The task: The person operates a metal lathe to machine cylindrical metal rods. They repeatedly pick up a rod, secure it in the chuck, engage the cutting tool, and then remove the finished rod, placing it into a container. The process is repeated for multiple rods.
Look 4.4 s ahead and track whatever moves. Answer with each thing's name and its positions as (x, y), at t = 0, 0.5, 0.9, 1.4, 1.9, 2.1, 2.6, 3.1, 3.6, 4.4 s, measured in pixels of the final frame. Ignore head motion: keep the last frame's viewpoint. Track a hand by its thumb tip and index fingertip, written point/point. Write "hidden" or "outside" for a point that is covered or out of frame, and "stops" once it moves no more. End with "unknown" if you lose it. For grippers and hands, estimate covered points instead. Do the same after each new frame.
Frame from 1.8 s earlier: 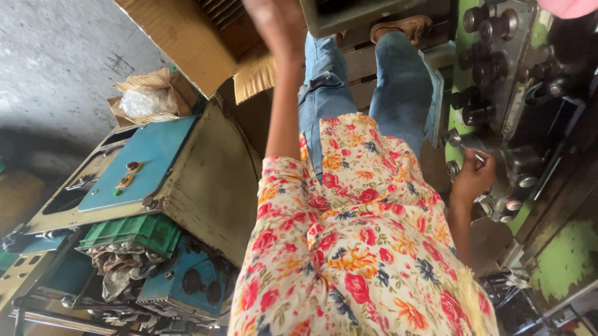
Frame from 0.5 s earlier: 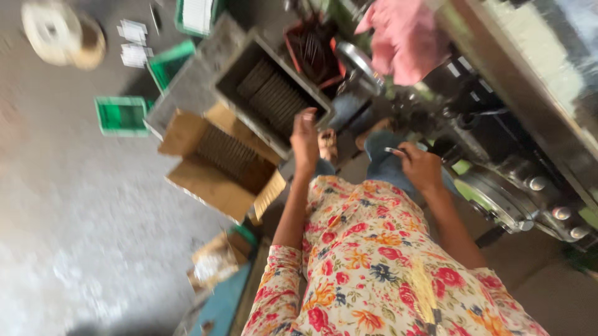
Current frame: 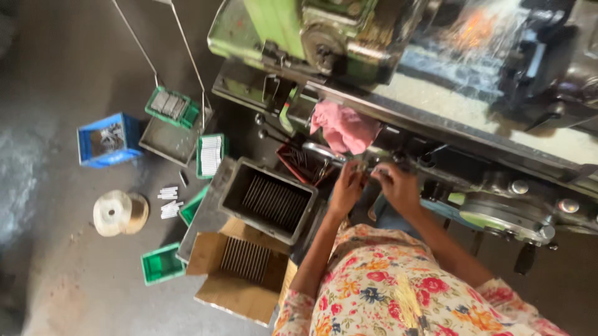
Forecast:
steel rod: (356, 171) (346, 188) (355, 207) (348, 222) (346, 221) (345, 222) (351, 221) (349, 225) (352, 222) (364, 216)
metal ring clamp (lathe dog): (368, 173) (363, 183) (365, 199) (352, 191) (354, 186) (353, 184) (359, 186) (357, 189) (351, 184) (365, 177)
left hand: (361, 172)/(359, 163) (353, 181)/(354, 180) (362, 200)/(359, 191) (355, 190)/(351, 191) (357, 187)/(355, 186) (354, 184)/(353, 183) (363, 185)/(361, 184) (364, 190)/(364, 192) (351, 185)/(351, 192) (371, 180)/(367, 186)
right hand: (373, 173)/(377, 168) (374, 183)/(370, 181) (365, 184)/(365, 200) (371, 188)/(370, 186) (367, 191)/(368, 184) (367, 190)/(367, 181) (374, 189)/(375, 183) (369, 191)/(376, 186) (354, 183)/(365, 183) (378, 175)/(388, 173)

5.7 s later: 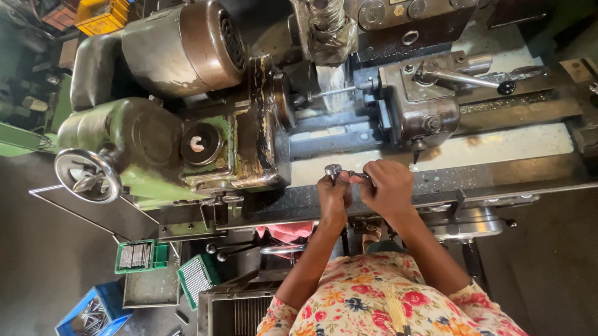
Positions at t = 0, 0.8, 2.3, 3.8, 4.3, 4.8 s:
steel rod: (334, 180) (346, 128) (344, 117) (339, 96) stops
steel rod: (334, 91) (334, 91) (342, 108) (331, 108) stops
metal ring clamp (lathe dog): (336, 171) (327, 108) (315, 122) (311, 101) stops
metal ring clamp (lathe dog): (309, 97) (309, 97) (319, 107) (305, 119) stops
steel tailstock lever with black knob: (469, 80) (464, 81) (462, 82) (458, 86) (459, 87) (467, 81)
left hand: (344, 171)/(345, 184) (337, 99)/(339, 100) (319, 101)/(318, 103) (309, 94)/(313, 95) (307, 91)/(317, 94) (306, 98)/(310, 96)
right hand: (367, 174)/(370, 171) (483, 99)/(507, 93) (493, 102)/(501, 99) (491, 114)/(501, 109) (490, 113)/(497, 109) (496, 99)/(511, 86)

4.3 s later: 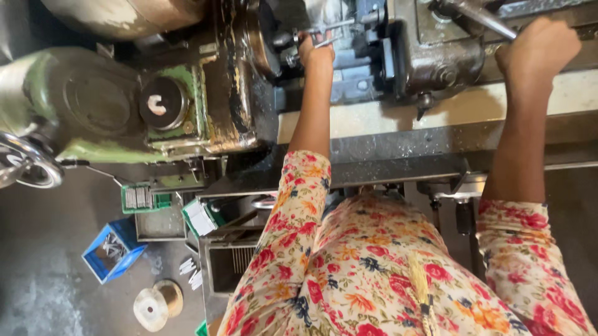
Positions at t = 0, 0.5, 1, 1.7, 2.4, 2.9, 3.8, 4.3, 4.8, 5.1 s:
steel rod: (322, 44) (322, 50) (320, 65) (267, 218) (294, 211) (300, 227) (311, 236) hidden hidden hidden
metal ring clamp (lathe dog): (292, 60) (292, 62) (290, 54) (266, 216) (299, 208) (304, 221) (327, 212) (470, 220) (448, 217) (441, 211)
steel tailstock lever with black knob: (488, 20) (502, 7) (539, 14) stops
left hand: (298, 19)/(310, 23) (297, 28)/(302, 25) (303, 36)/(308, 33) (279, 206)/(277, 210) (303, 198)/(300, 211) (309, 213)/(302, 225) (314, 230)/(316, 233) unknown
right hand: (520, 49)/(530, 45) (532, 32)/(556, 13) (485, 157)/(489, 157) (351, 180)/(348, 181) (322, 192)/(321, 201) (323, 196)/(328, 207) (338, 209)/(342, 206) (481, 217)/(491, 215) (462, 212)/(466, 208) (454, 204)/(458, 200)

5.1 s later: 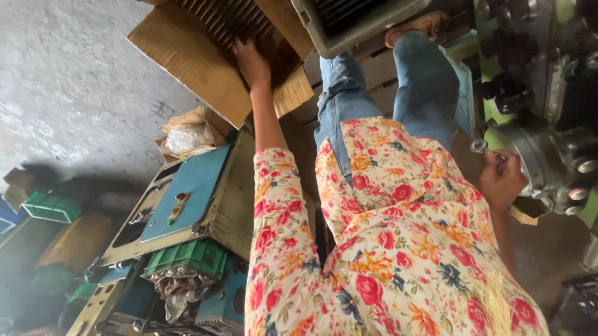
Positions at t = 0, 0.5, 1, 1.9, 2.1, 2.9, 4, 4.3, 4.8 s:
steel rod: hidden hidden outside (483, 18) (477, 26) (454, 105) (422, 75) (426, 74) (429, 77)
metal ring clamp (lathe dog): (481, 147) (472, 132) (444, 86) (529, 34) (509, 33) (455, 101) (491, 54) (500, 53) (499, 57)
left hand: (250, 37)/(248, 20) (265, 23)/(260, 9) outside (481, 31)/outside (485, 32)/(521, 5) (462, 101)/(484, 95) (491, 27)/(490, 33) (493, 22)/(493, 29) (493, 29)/(494, 37)
right hand: (490, 154)/(496, 155) (477, 136)/(483, 136) (442, 90)/(446, 85) (544, 46)/(542, 40) (530, 39)/(522, 33) (455, 82)/(441, 102) (496, 78)/(516, 64) (505, 81)/(527, 69) (500, 86)/(526, 72)

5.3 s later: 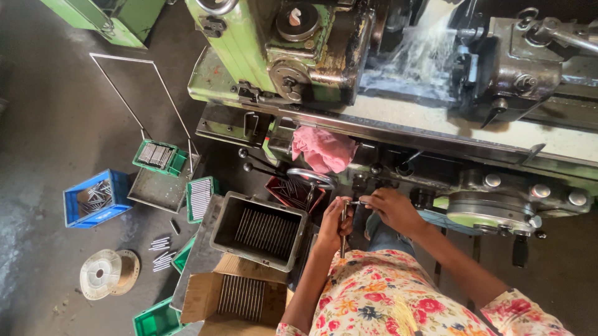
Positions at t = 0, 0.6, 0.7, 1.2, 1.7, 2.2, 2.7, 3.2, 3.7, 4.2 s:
steel rod: (343, 237) (347, 238) (343, 236) (341, 236) (343, 229) (348, 202) (346, 230) (348, 229) (354, 219) (390, 124)
metal ring clamp (lathe dog): (350, 203) (346, 201) (344, 201) (347, 200) (340, 195) (352, 198) (343, 194) (353, 194) (374, 187) (398, 111)
left hand: (338, 198)/(348, 200) (350, 199)/(352, 201) (347, 199)/(350, 200) (337, 196)/(346, 196) (344, 194)/(344, 191) (355, 198)/(348, 191) (350, 192)/(347, 193) (359, 194)/(357, 195) (386, 191)/(383, 196) (406, 124)/(398, 131)
right hand: (371, 209)/(361, 198) (369, 207)/(360, 196) (369, 206)/(359, 197) (369, 207)/(360, 196) (361, 192)/(357, 192) (370, 188)/(366, 198) (364, 195)/(362, 186) (378, 201)/(370, 191) (400, 198)/(392, 190) (439, 120)/(450, 109)

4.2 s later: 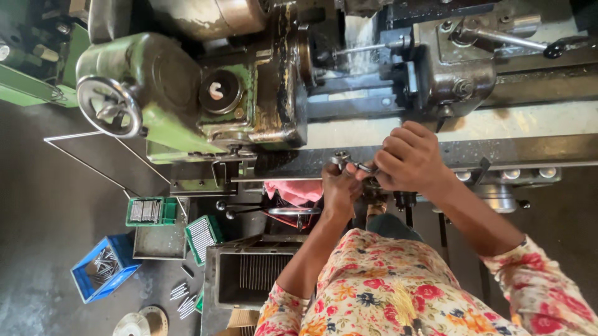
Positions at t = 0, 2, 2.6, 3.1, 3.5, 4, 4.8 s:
steel rod: (360, 49) (349, 68) (354, 66) (354, 66) (359, 61) (359, 65) (351, 71)
steel rod: (342, 166) (359, 73) (360, 73) (359, 72) (361, 69) (359, 59) hidden
metal ring clamp (lathe dog): (333, 55) (335, 62) (337, 62) (337, 60) (335, 62) (332, 76) (328, 78)
metal ring clamp (lathe dog): (344, 159) (327, 79) (329, 81) (329, 81) (329, 81) (333, 67) (328, 67)
steel tailstock lever with black knob: (514, 41) (505, 60) (511, 55) (515, 52) (516, 51) (495, 65) hidden
left hand: (357, 163)/(351, 171) (331, 54)/(338, 53) (335, 49)/(335, 50) (335, 50)/(339, 50) (337, 52)/(341, 53) (338, 50)/(339, 51) (333, 52)/(338, 53)
right hand: (383, 164)/(388, 158) (533, 80)/(535, 76) unknown

